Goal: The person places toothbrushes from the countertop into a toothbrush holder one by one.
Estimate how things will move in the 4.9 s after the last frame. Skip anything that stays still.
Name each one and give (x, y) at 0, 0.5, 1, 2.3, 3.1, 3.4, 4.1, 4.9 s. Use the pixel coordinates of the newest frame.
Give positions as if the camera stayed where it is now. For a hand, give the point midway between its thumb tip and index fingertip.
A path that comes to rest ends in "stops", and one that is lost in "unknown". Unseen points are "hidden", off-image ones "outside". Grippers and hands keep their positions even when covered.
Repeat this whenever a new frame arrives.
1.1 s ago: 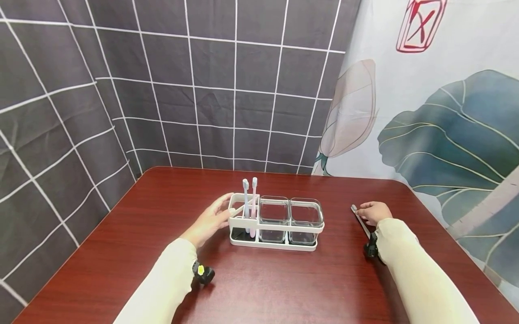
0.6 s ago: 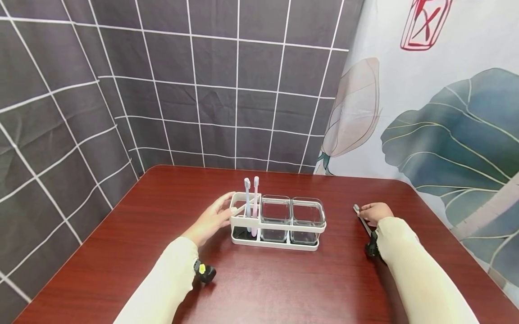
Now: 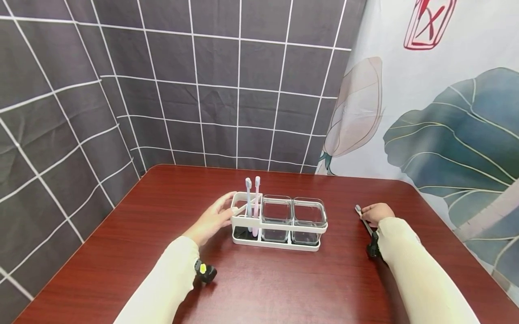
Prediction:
gray toothbrush: (367, 225) (367, 224) (369, 219) (368, 196) (359, 191) (353, 186) (329, 180) (295, 181)
right hand: (367, 217) (367, 216) (368, 208) (376, 172) (373, 165) (370, 160) (347, 159) (310, 162)

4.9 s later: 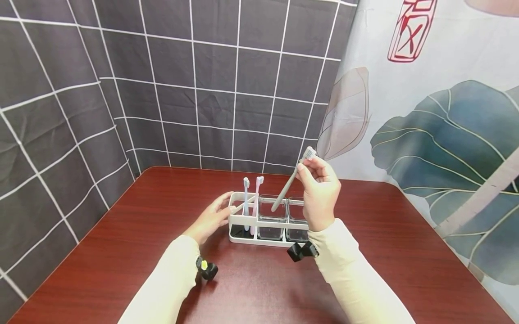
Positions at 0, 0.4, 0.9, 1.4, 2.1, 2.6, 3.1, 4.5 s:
gray toothbrush: (292, 179) (280, 179) (263, 187) (255, 195) (251, 207) (249, 211) stops
right hand: (305, 161) (291, 162) (273, 169) (262, 178) (254, 189) (250, 195) (247, 198) (246, 203)

